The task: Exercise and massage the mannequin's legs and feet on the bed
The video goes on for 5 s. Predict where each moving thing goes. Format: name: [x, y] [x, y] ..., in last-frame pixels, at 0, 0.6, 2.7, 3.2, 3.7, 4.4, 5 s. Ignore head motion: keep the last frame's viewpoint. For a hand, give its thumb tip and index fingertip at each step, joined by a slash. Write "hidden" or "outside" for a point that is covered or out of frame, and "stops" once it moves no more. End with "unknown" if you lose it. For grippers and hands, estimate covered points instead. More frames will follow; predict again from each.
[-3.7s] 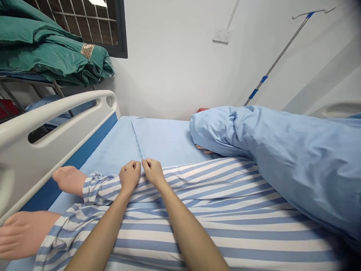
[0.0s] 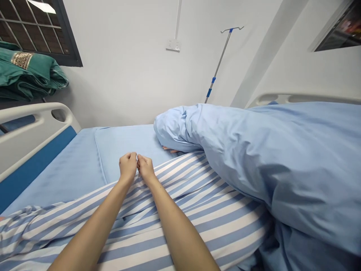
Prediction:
left hand: [135, 156]/[134, 163] [136, 162]/[139, 169] [154, 159]/[155, 167] [154, 160]/[156, 167] [157, 160]/[158, 164] [159, 151]/[159, 159] [162, 155]/[164, 162]

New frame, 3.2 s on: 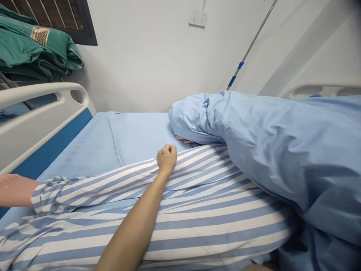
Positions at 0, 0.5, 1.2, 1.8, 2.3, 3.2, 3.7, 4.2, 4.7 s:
left hand: [170, 147]/[171, 154] [172, 147]/[173, 151] [176, 138]/[176, 146] [178, 142]/[180, 150] [183, 145]/[182, 152] [193, 139]/[193, 144] [192, 142]/[194, 149] [93, 164]/[89, 173] [92, 167]/[94, 174]

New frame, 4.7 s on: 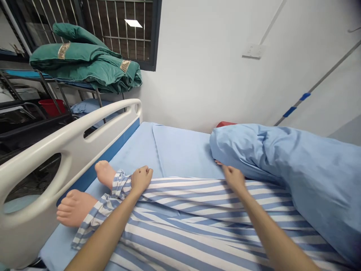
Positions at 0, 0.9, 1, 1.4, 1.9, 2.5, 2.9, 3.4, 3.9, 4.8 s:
left hand: [149, 169]/[148, 176] [144, 161]/[145, 169] [147, 159]/[146, 167] [149, 164]/[149, 172] [150, 166]/[153, 170] [157, 162]/[157, 172] [161, 162]/[161, 170] [162, 164]/[163, 172] [165, 165]/[165, 173] [174, 164]/[175, 172]
right hand: [223, 166]/[224, 174] [145, 163]/[145, 173] [148, 161]/[146, 171] [152, 161]/[149, 169] [149, 159]/[150, 170] [159, 162]/[158, 172] [165, 161]/[164, 169] [166, 160]/[165, 170] [173, 163]/[173, 174] [179, 162]/[179, 171]

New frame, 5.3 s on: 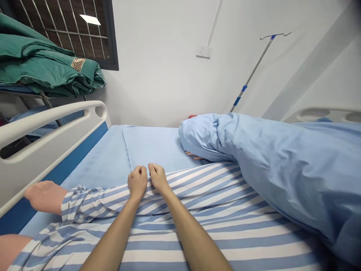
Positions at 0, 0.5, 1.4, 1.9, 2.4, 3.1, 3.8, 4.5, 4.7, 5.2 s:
left hand: [143, 167]/[143, 175] [150, 164]/[149, 172] [157, 166]/[158, 171] [159, 166]/[158, 174] [168, 156]/[169, 162] [171, 164]/[172, 168] [177, 160]/[177, 168] [176, 162]/[177, 169] [177, 163]/[178, 170] [179, 164]/[179, 171]
right hand: [149, 162]/[152, 172] [155, 160]/[155, 171] [157, 157]/[160, 165] [166, 160]/[167, 170] [175, 154]/[175, 163] [173, 154]/[175, 164] [184, 155]/[184, 166] [182, 156]/[182, 166] [181, 154]/[183, 164] [187, 157]/[187, 166]

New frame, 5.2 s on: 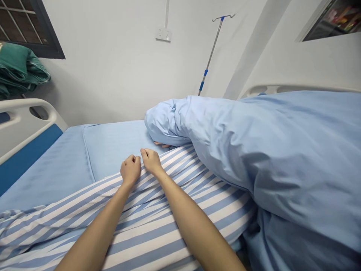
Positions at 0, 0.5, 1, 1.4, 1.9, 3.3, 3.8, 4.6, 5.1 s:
left hand: [137, 158]/[138, 165] [144, 147]/[147, 153] [146, 151]/[150, 156] [150, 152]/[152, 158] [156, 139]/[157, 147] [163, 147]/[164, 151] [167, 137]/[170, 142] [171, 143]/[172, 147] [142, 158]/[141, 165]
right hand: [142, 149]/[144, 159] [150, 143]/[150, 153] [149, 143]/[152, 151] [155, 143]/[158, 152] [160, 139]/[161, 149] [167, 137]/[166, 146] [173, 134]/[173, 142] [178, 132]/[177, 139] [177, 135]/[178, 143]

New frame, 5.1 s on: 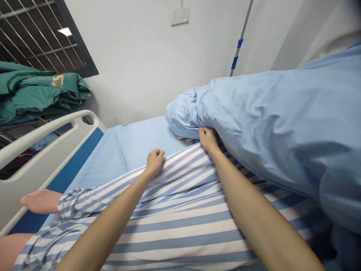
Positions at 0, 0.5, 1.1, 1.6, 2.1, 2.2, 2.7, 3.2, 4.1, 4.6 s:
left hand: [162, 152]/[162, 158] [97, 178]/[94, 186] [101, 180]/[105, 182] [94, 178]/[100, 180] [83, 168]/[94, 172] [91, 171]/[100, 175] [99, 173]/[106, 176] [105, 173]/[110, 178] [113, 164]/[117, 171] [118, 166]/[123, 170]
right hand: [199, 127]/[201, 136] [197, 129]/[201, 137] [129, 148]/[131, 156] [92, 174]/[97, 183] [95, 172]/[97, 181] [96, 170]/[98, 178] [100, 169]/[101, 176] [104, 170]/[108, 179] [113, 162]/[115, 170] [118, 151]/[121, 162]

